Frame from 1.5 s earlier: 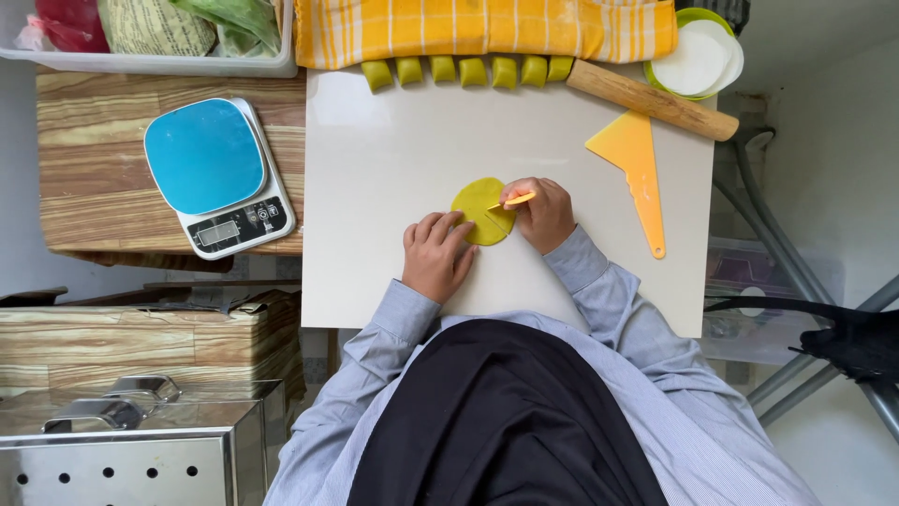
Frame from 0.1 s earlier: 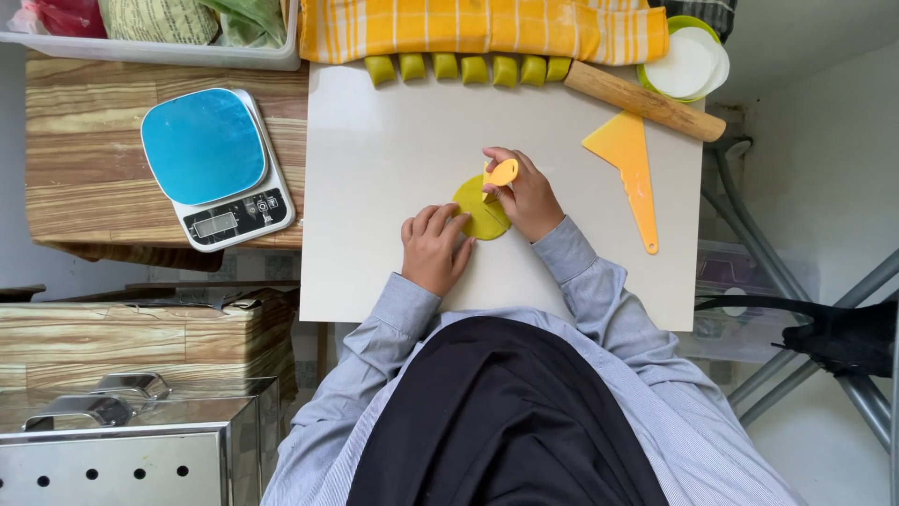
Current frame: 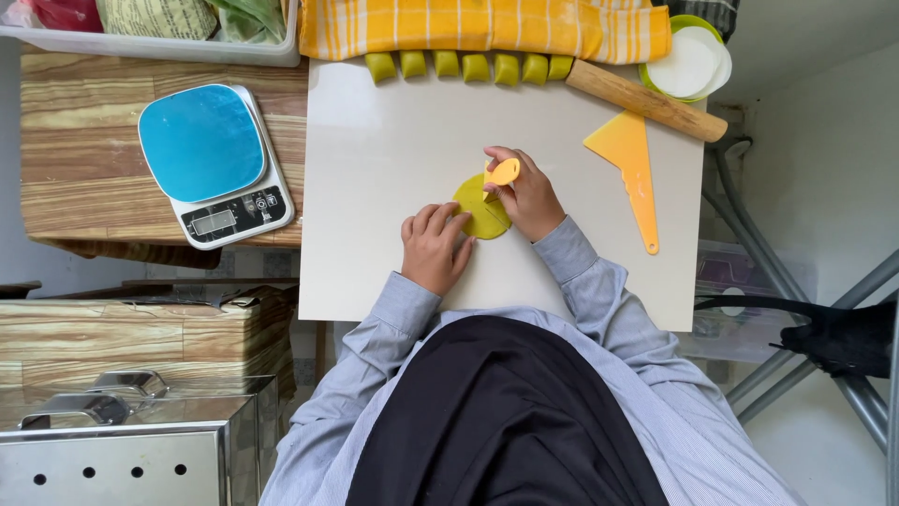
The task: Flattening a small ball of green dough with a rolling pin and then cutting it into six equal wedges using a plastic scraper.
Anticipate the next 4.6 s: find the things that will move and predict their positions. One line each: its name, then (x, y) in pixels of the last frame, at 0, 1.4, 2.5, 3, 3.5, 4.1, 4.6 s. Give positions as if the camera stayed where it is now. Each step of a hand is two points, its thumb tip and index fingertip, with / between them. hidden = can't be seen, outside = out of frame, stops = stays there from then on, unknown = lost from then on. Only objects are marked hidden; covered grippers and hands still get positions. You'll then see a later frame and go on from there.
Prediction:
small orange plastic scraper: (500, 176) (497, 134) (478, 242) (450, 238) (446, 176) (465, 186) (471, 189)
left hand: (472, 238)/(467, 217) (472, 236)/(468, 215) (481, 248)/(473, 226) (464, 232)/(462, 222) (460, 185)/(439, 148) (475, 190)/(472, 179) (479, 193)/(477, 183)
right hand: (486, 183)/(490, 149) (483, 142)/(489, 117) (470, 244)/(470, 236) (480, 254)/(480, 241) (561, 232)/(568, 215) (554, 230)/(557, 220) (553, 231)/(556, 221)

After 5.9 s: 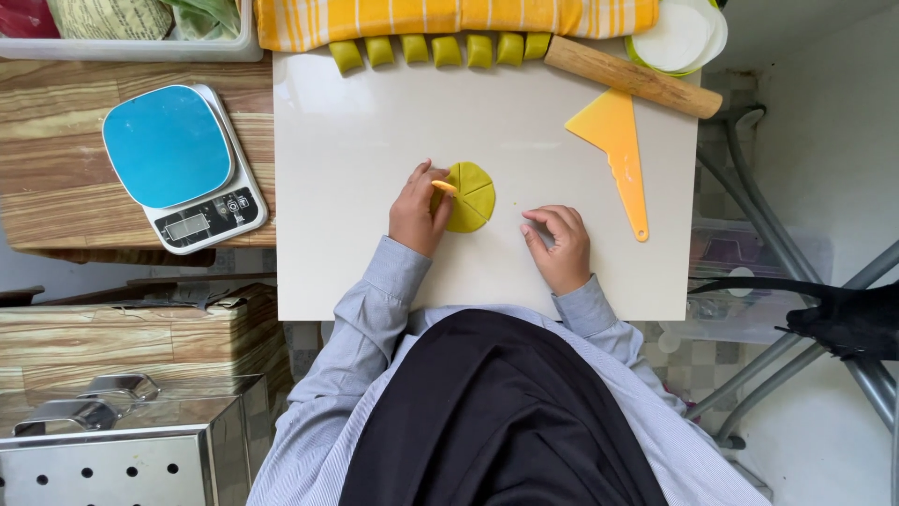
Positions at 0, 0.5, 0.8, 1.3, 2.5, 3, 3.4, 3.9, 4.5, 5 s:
small orange plastic scraper: (445, 187) (405, 173) (431, 212) (446, 207) (451, 206) (453, 213) (442, 221) (397, 221) (394, 216) (399, 201)
left hand: (452, 192)/(446, 184) (411, 172)/(404, 162) (447, 206)/(444, 204) (448, 214)/(444, 207) (449, 211)/(443, 202) (450, 209)/(445, 202) (441, 216)/(435, 211) (409, 226)/(385, 205) (399, 222)/(377, 195) (434, 222)/(423, 200)

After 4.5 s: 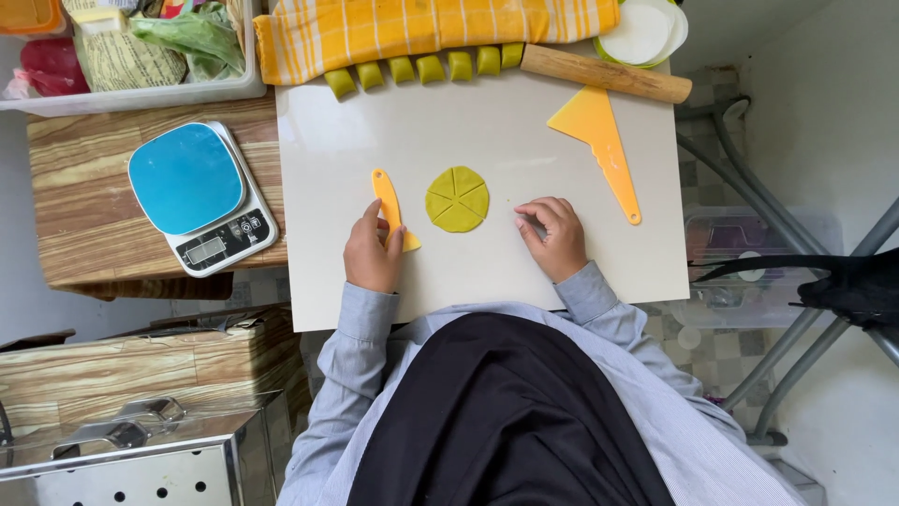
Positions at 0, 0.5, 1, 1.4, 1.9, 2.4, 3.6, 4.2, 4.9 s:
small orange plastic scraper: (389, 208) (398, 189) stops
left hand: (399, 227)/(377, 204) (433, 225)/(420, 204) (435, 211)/(426, 200) (426, 201)/(423, 188) (439, 203)/(435, 190) (445, 207)/(439, 200) (443, 210)/(436, 198) (444, 208)/(439, 197) (450, 207)/(446, 192)
right hand: (519, 217)/(518, 212) (520, 219)/(518, 212) (521, 219)/(519, 214) (522, 218)/(520, 214) (471, 203)/(459, 186) (450, 197)/(445, 195) (455, 187)/(456, 185) (459, 193)/(463, 192) (471, 195)/(460, 192)

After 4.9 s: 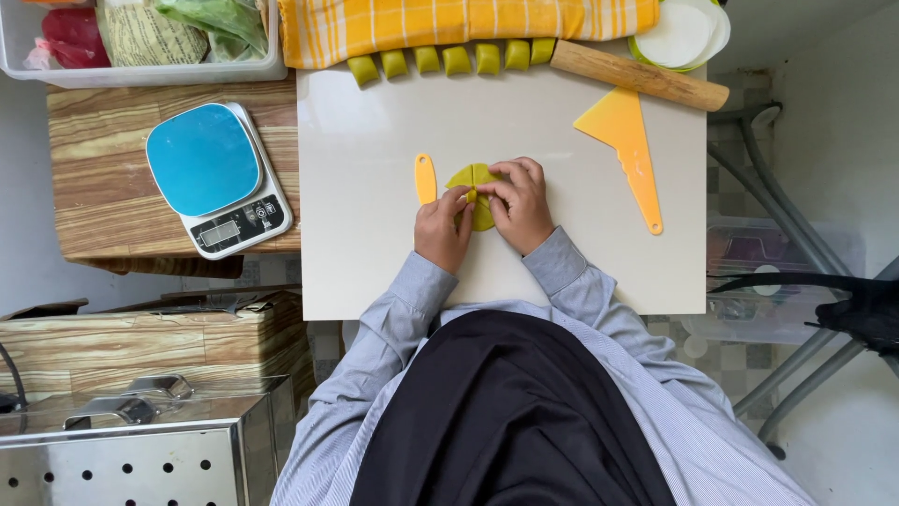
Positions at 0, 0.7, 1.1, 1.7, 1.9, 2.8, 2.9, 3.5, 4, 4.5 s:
right hand: (492, 193)/(481, 190) (497, 189)/(483, 185) (469, 197)/(484, 193) (474, 198)/(492, 201) (474, 201)/(492, 202) (484, 191)/(487, 191) (483, 191)/(489, 191) (480, 196)/(485, 196) stops

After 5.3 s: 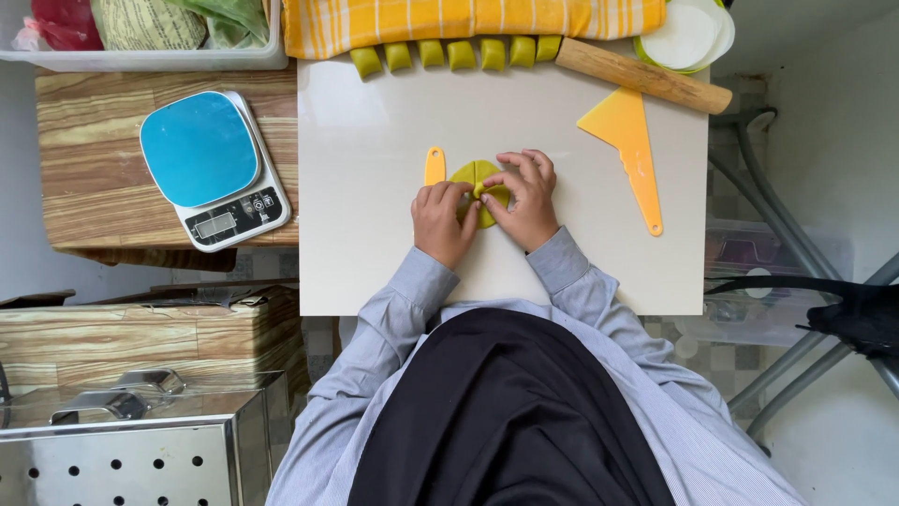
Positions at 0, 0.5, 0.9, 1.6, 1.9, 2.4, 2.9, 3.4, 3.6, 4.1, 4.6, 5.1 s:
right hand: (485, 197)/(489, 187) (486, 197)/(489, 194) (487, 198)/(490, 193) (489, 195)/(490, 193) (487, 192)/(485, 192) (490, 187)/(485, 180) (482, 192)/(477, 184) (488, 186)/(486, 177) (486, 190)/(486, 180) (484, 191)/(477, 181) (480, 185)/(474, 184) (505, 171)/(502, 157)

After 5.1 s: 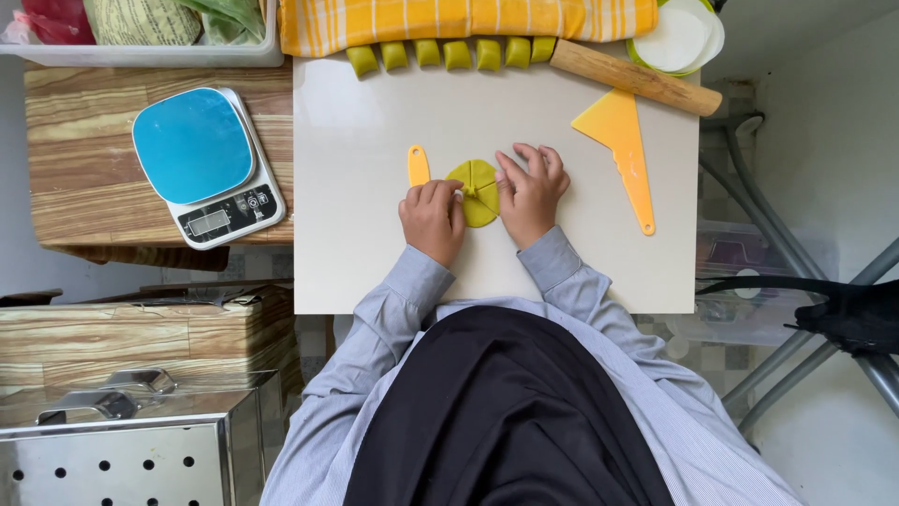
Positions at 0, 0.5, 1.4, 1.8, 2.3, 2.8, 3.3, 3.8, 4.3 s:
left hand: (455, 196)/(458, 189) (439, 182)/(442, 168) (467, 168)/(474, 160) (463, 167)/(464, 162) (470, 172)/(477, 164) (473, 174)/(474, 173) (467, 172)/(461, 167) stops
right hand: (500, 171)/(496, 158) (492, 173)/(494, 171) (489, 171)/(493, 171) (488, 171)/(491, 167) (483, 172)/(487, 174) (481, 173)/(487, 169) (492, 169)/(492, 164) stops

